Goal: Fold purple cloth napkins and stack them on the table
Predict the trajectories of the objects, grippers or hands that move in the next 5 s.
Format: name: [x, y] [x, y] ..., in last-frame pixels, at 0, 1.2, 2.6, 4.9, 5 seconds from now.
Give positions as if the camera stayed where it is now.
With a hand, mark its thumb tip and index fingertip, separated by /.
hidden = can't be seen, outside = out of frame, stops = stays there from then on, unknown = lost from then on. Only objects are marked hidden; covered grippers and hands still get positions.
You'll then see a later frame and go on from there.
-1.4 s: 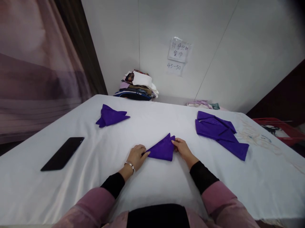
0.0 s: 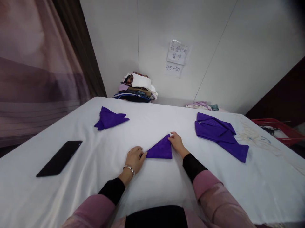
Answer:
purple cloth napkin: [163, 149] [163, 149] [152, 154] [175, 168] [177, 166]
left hand: [146, 152]/[144, 157] [145, 152]/[143, 156] [163, 171]/[164, 156] [156, 146]/[156, 146] [159, 145]/[158, 147]
right hand: [169, 138]/[169, 133] [169, 137]/[168, 130] [154, 165]/[155, 149] [166, 162]/[165, 158] [170, 162]/[168, 161]

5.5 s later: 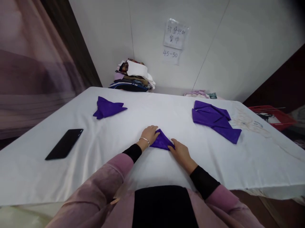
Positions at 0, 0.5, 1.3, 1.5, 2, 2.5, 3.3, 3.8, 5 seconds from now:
left hand: [160, 133]/[159, 128] [162, 144]/[163, 135] [163, 142]/[163, 133] [162, 142]/[163, 133] [162, 143]/[163, 133] [152, 140]/[154, 133] [140, 144]/[142, 144] [133, 144]/[135, 143] [162, 149]/[160, 136]
right hand: [170, 146]/[171, 139] [157, 151]/[157, 138] [180, 158]/[180, 147] [184, 149]/[182, 146] [167, 144]/[166, 137] [155, 147]/[157, 134] unknown

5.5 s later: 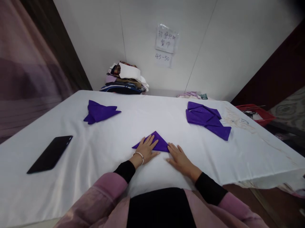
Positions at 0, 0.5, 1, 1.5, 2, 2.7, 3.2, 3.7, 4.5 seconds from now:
purple cloth napkin: [156, 143] [156, 143] [158, 144] [160, 142] [175, 129] [162, 140] [153, 149] [154, 149] [150, 151]
right hand: [167, 160]/[166, 146] [166, 138]/[165, 136] [155, 136]/[156, 135] [157, 140]/[159, 138] [174, 129]/[175, 128] [172, 136]/[171, 132] [165, 145]/[163, 138] [164, 136]/[157, 130] [156, 147]/[150, 142]

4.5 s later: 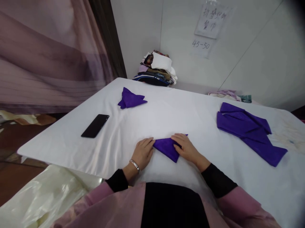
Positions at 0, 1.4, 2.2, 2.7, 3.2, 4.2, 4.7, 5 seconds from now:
purple cloth napkin: [169, 147] [172, 144] [172, 144] [172, 144] [171, 144] [232, 134] stops
left hand: [153, 149]/[156, 141] [155, 141]/[153, 138] [164, 151]/[164, 137] unknown
right hand: [176, 144]/[170, 138] [164, 158]/[161, 147] [160, 161]/[160, 144] [188, 145]/[188, 139] [174, 149]/[174, 140] [234, 141]/[238, 141] [238, 145]/[242, 145] [239, 143]/[242, 143]

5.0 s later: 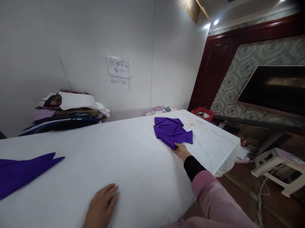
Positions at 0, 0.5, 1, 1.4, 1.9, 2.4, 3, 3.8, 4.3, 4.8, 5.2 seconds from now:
purple cloth napkin: [21, 172] [21, 172] [21, 172] [21, 172] [21, 172] [21, 172] [12, 177] [84, 181] [107, 182] [108, 180] [105, 178]
left hand: [117, 194]/[118, 188] [117, 194]/[118, 188] [117, 195]/[117, 189] [117, 195]/[117, 189] [105, 193]/[107, 187] [34, 184]/[24, 183] [14, 187]/[3, 186] [103, 184]/[101, 175] [132, 182]/[133, 177] [121, 171]/[120, 178] [119, 175]/[117, 178]
right hand: [174, 143]/[176, 142] [171, 149]/[170, 142] [166, 148]/[167, 142] [164, 146]/[164, 140] [153, 156]/[150, 148] [121, 195]/[115, 187] [124, 196]/[114, 190] [126, 186]/[122, 172] [130, 171]/[129, 159] [129, 183]/[123, 164] [131, 166]/[130, 158]

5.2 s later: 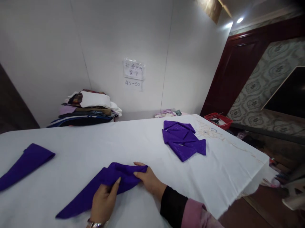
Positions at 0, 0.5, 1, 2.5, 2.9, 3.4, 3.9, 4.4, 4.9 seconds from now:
purple cloth napkin: [106, 185] [122, 167] [121, 181] [100, 199] [93, 208] [103, 206] [106, 204] [110, 206] [114, 214]
left hand: [121, 181]/[119, 184] [109, 177]/[111, 182] [118, 186]/[118, 196] [64, 194]/[68, 201] [49, 202]/[50, 210] [59, 207]/[52, 218] [87, 227]/[86, 210] outside outside
right hand: [135, 172]/[135, 163] [147, 161]/[148, 153] [123, 199]/[121, 180] [155, 159]/[156, 161] [157, 164]/[157, 167] [161, 160]/[162, 169] [162, 161]/[162, 168] [167, 172]/[168, 178] [169, 186]/[168, 172]

